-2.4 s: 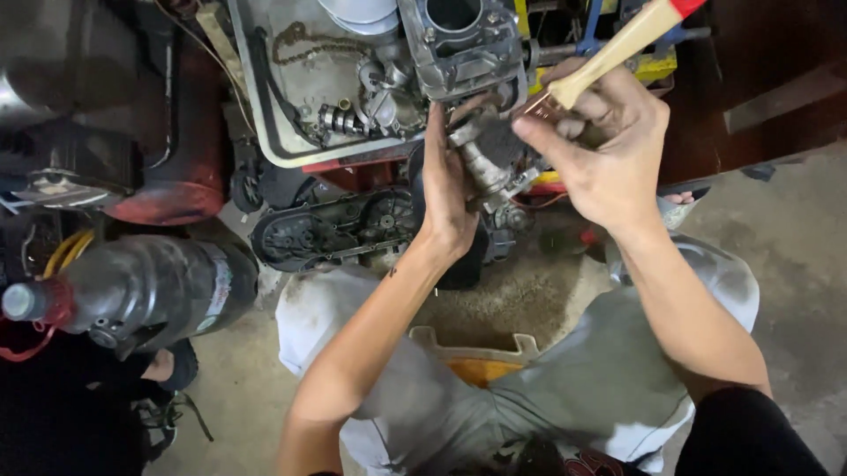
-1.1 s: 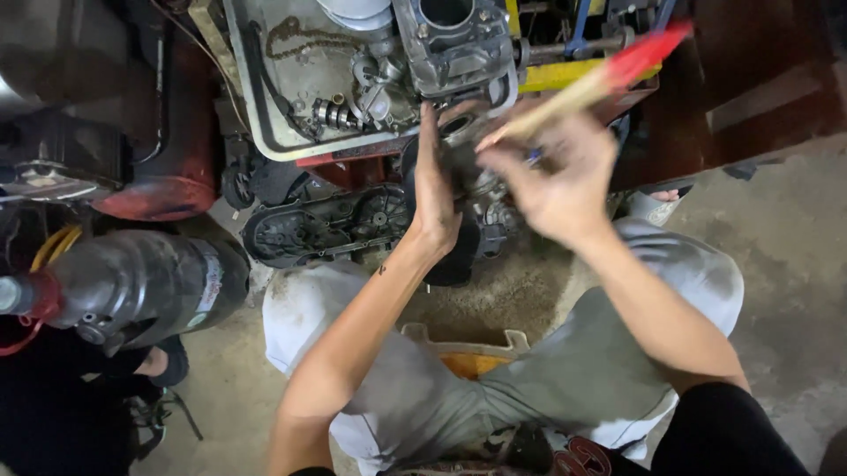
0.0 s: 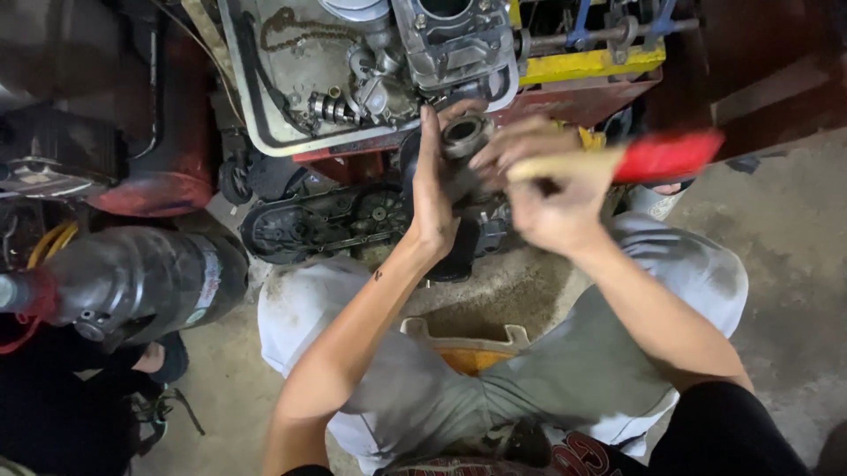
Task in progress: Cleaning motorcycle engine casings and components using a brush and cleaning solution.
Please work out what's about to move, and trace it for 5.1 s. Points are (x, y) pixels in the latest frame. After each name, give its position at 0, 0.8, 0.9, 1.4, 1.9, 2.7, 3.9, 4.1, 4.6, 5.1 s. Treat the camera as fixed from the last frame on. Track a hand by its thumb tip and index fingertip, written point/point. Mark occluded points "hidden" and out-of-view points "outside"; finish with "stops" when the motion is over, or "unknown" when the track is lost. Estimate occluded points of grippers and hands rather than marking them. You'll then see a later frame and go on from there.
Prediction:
paintbrush with red-tipped wooden handle: (582, 165) (579, 122) (613, 124) (602, 155) (579, 131) (605, 174) (591, 151) (578, 176) (564, 173) (540, 180)
flanged metal intake pipe: (466, 161) (465, 169) (475, 174) (464, 175) (454, 177) (460, 179) (461, 171) (467, 166) (461, 155) (466, 158)
left hand: (422, 119)/(482, 107) (414, 116)/(481, 118) (423, 114)/(495, 127) (416, 111)/(470, 100) (435, 115)/(493, 122) (431, 109)/(509, 117) (435, 119)/(485, 111) (418, 112)/(476, 95) (424, 121)/(467, 113) (451, 122)/(455, 125)
right hand: (502, 172)/(500, 183) (495, 185)/(511, 152) (521, 150)/(552, 119) (507, 155)/(537, 138) (497, 189)/(519, 163) (505, 165)/(538, 140) (511, 172)/(509, 163) (496, 164)/(498, 172) (502, 185)/(497, 179) (498, 198)/(475, 186)

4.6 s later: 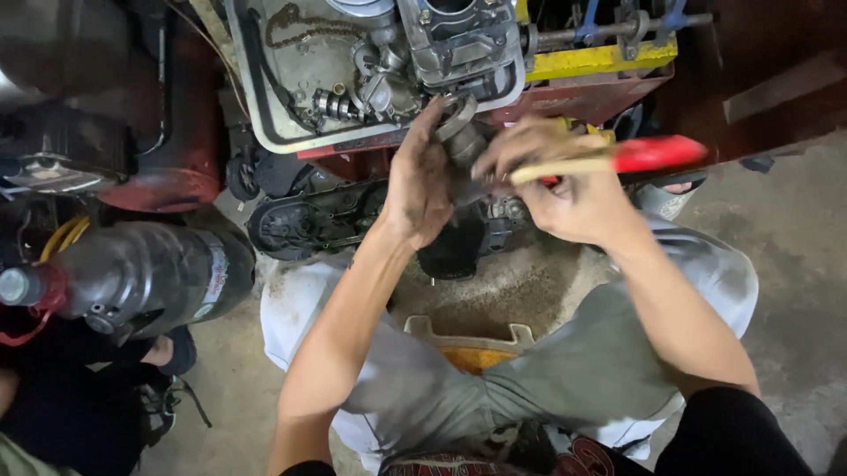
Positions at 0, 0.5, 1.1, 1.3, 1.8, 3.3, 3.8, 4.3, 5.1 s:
paintbrush with red-tipped wooden handle: (572, 167) (546, 174) (579, 186) (529, 197) (582, 182) (542, 191) (588, 172) (540, 213) (640, 127)
left hand: (428, 113)/(472, 105) (455, 114)/(460, 117) (460, 116)/(465, 114) (462, 122)/(447, 122) (458, 117)/(472, 113) (454, 112)/(466, 112) (456, 117)/(423, 104) (442, 116)/(441, 98) (428, 121)/(479, 115)
right hand: (507, 179)/(502, 173) (503, 192)/(480, 180) (517, 159)/(508, 159) (519, 216)/(480, 188) (504, 167)/(503, 163) (511, 173)/(485, 172) (518, 139)/(518, 147) (491, 185)/(480, 187) (526, 171)/(563, 142)

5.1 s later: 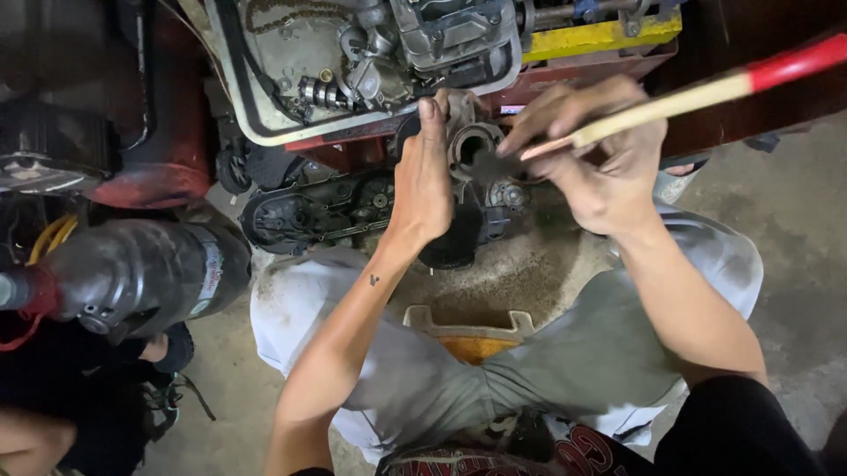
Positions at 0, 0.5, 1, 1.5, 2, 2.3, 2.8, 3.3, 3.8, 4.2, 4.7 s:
paintbrush with red-tipped wooden handle: (648, 111) (639, 114) (687, 57) (550, 156) (601, 149) (568, 151) (591, 144) (637, 121) (607, 144) (607, 145) (542, 203)
flanged metal intake pipe: (471, 143) (478, 147) (447, 161) (451, 150) (455, 161) (446, 158) (447, 161) (471, 179) (460, 161) (468, 163) (456, 156)
left hand: (422, 107)/(477, 101) (428, 117)/(462, 103) (368, 113)/(480, 123) (420, 102)/(449, 85) (417, 103)/(478, 113) (402, 96)/(482, 106) (409, 93)/(489, 114) (454, 112)/(502, 118) (430, 101)/(451, 71) (438, 88)/(495, 118) (418, 90)/(478, 138)
right hand: (526, 159)/(566, 128) (516, 138)/(551, 108) (559, 71)/(608, 44) (500, 186)/(474, 178) (505, 157)/(507, 159) (511, 181)/(494, 164) (504, 176)/(503, 167) (522, 130)/(558, 105) (498, 144)/(505, 135) (509, 140)/(515, 138) (491, 180)/(487, 177)

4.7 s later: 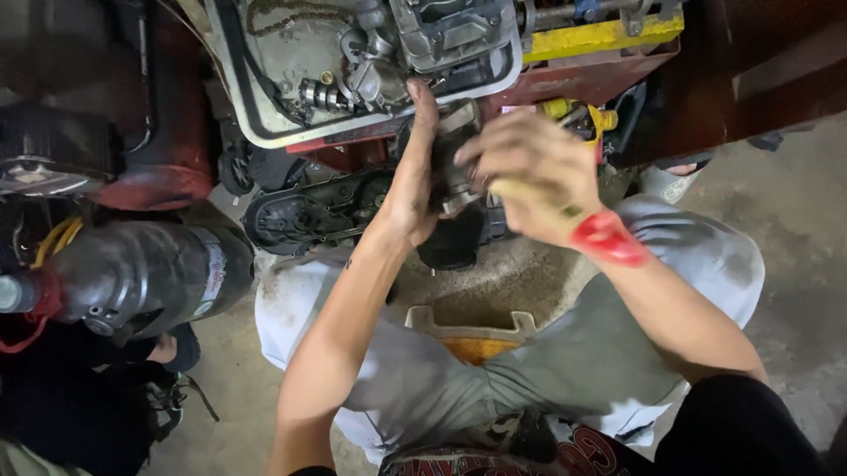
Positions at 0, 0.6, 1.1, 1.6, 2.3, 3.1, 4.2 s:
paintbrush with red-tipped wooden handle: (540, 205) (556, 167) (590, 140) (585, 130) (534, 180) (550, 155) (625, 121)
flanged metal intake pipe: (454, 159) (453, 160) (457, 154) (463, 150) (456, 164) (446, 159) (454, 117)
left hand: (415, 94)/(476, 141) (412, 101)/(458, 155) (408, 103)/(480, 103) (416, 76)/(485, 104) (423, 80)/(459, 109) (393, 79)/(465, 115) (446, 109)/(429, 53)
right hand: (489, 183)/(484, 180) (493, 175)/(480, 169) (506, 137)/(519, 115) (482, 135)/(502, 132) (480, 181)/(474, 194) (489, 170)/(495, 177) (513, 109)/(543, 101)

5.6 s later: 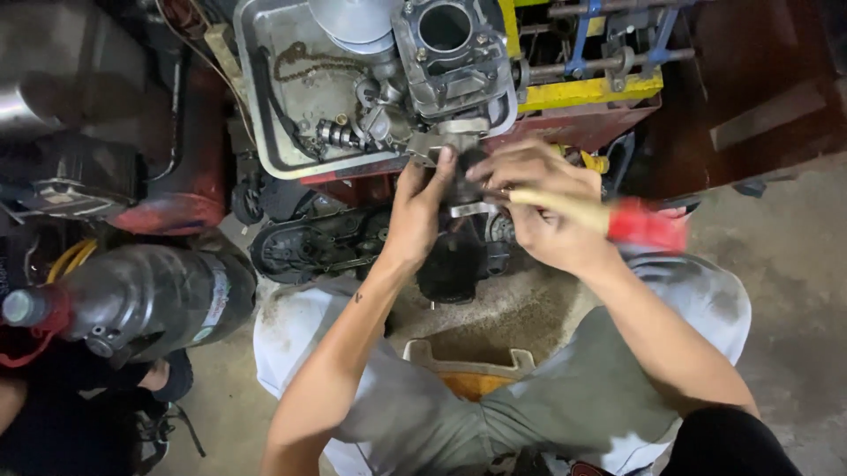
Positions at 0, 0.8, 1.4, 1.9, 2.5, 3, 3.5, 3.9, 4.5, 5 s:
paintbrush with red-tipped wooden handle: (566, 206) (561, 186) (549, 214) (586, 200) (667, 132) (567, 199) (574, 189) (644, 185) (688, 148) (676, 127)
flanged metal intake pipe: (462, 164) (457, 165) (452, 151) (456, 154) (472, 169) (466, 163) (465, 163) (484, 173) stops
left hand: (443, 153)/(459, 167) (442, 149)/(453, 171) (450, 145)/(440, 123) (443, 151)/(448, 139) (455, 160)/(469, 161) (451, 157)/(461, 169) (447, 157)/(458, 165) (476, 170)/(460, 120) (471, 183)/(456, 134) (457, 191)/(467, 133)
right hand: (490, 176)/(491, 188) (484, 187)/(489, 196) (485, 199)/(470, 206) (512, 199)/(502, 194) (551, 134)/(588, 108) (492, 194)/(487, 204) (486, 195)/(496, 196) (544, 146)/(563, 152) (576, 121)/(621, 106) (555, 139)/(588, 120)

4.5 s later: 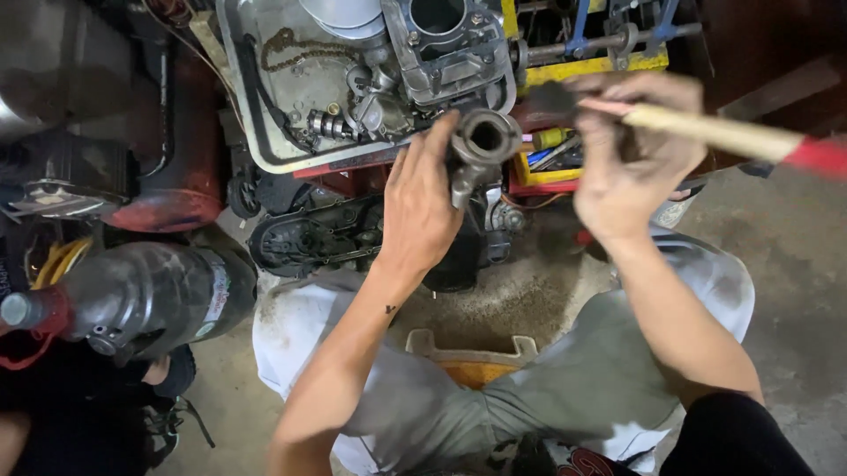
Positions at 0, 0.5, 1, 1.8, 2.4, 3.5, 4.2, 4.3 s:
paintbrush with red-tipped wooden handle: (695, 128) (683, 106) (690, 149) (650, 179) (696, 136) (638, 171) (569, 163) (601, 140)
flanged metal intake pipe: (480, 152) (481, 156) (493, 166) (485, 168) (488, 157) (473, 164) (457, 164) (460, 166)
left hand: (468, 169)/(450, 118) (453, 178)/(462, 117) (455, 191)/(478, 129) (450, 188)/(473, 126) (491, 178)/(473, 104) (452, 147)/(454, 112) (434, 133)/(422, 99) (438, 133)/(420, 90)
right hand: (576, 101)/(624, 84) (554, 122)/(589, 100) (558, 126)/(599, 113) (524, 180)/(529, 172) (562, 125)/(611, 100) (537, 149)/(562, 128) (478, 187)/(487, 183) (497, 171)/(505, 171)

